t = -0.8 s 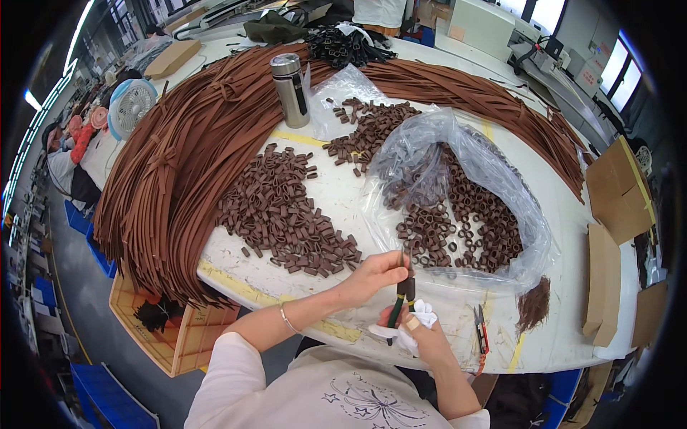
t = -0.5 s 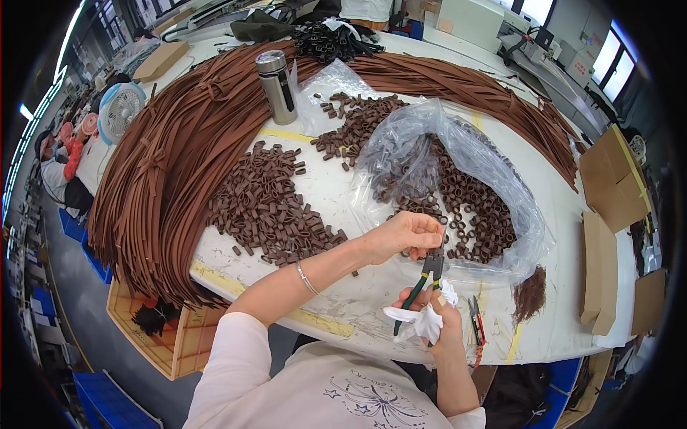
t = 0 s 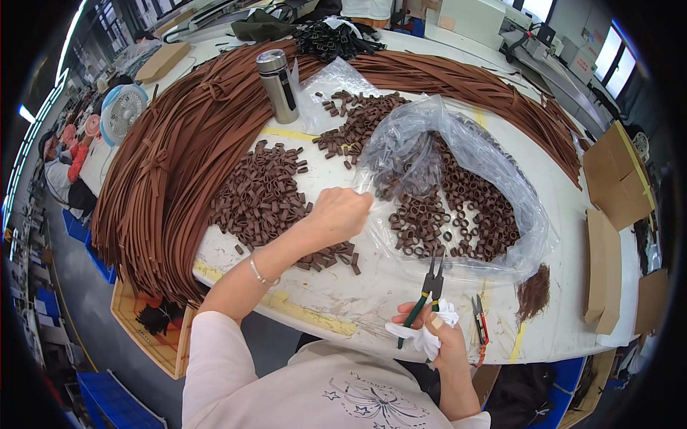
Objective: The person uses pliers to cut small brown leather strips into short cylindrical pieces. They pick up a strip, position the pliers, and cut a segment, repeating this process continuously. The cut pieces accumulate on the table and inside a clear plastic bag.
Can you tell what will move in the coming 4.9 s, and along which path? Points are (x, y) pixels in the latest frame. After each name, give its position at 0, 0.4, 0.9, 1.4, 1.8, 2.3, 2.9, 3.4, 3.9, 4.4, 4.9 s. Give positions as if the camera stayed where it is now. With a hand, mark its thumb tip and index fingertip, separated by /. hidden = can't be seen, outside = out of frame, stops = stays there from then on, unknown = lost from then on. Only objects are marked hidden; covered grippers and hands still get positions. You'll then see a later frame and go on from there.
green-handled pliers: (432, 286) (396, 296) (375, 295) (384, 288) (384, 287) (383, 281) (388, 281) (399, 308) (389, 304) (382, 300) (380, 320)
white cloth: (436, 326) (412, 326) (398, 325) (404, 312) (398, 312) (400, 305) (408, 306) (418, 333) (408, 328) (405, 327) (408, 338)
small brown leather loop: hidden hidden (372, 248) (377, 264) (379, 265) (379, 260) (385, 259) hidden hidden hidden hidden
small brown leather loop: hidden hidden hidden hidden hidden hidden hidden hidden (369, 242) (379, 272) (371, 294)
left hand: (365, 215)/(357, 210) (344, 232)/(346, 227) (364, 243)/(370, 225) (374, 273)/(378, 241) (374, 274)/(379, 240) (374, 266)/(372, 232) (377, 255)/(369, 224) (348, 247)/(351, 243) (366, 248)/(371, 249) (370, 269)/(383, 270) (361, 298)/(384, 298)
right hand: (427, 311)/(408, 306) (393, 327)/(385, 318) (384, 323)/(364, 318) (384, 313)/(376, 312) (380, 313)/(377, 313) (381, 307)/(377, 310) (388, 311)/(378, 305) (396, 338)/(387, 330) (389, 335)/(380, 321) (390, 324)/(371, 321) (396, 342)/(371, 333)

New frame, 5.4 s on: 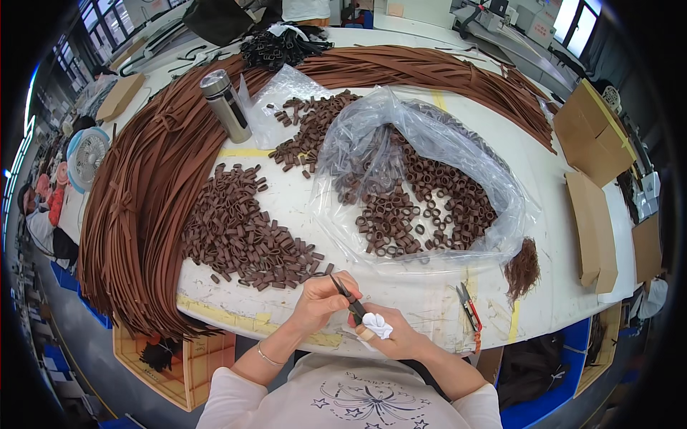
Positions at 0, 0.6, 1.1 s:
left hand: (346, 303)/(356, 295) (341, 303)/(355, 300) (342, 286)/(356, 288)

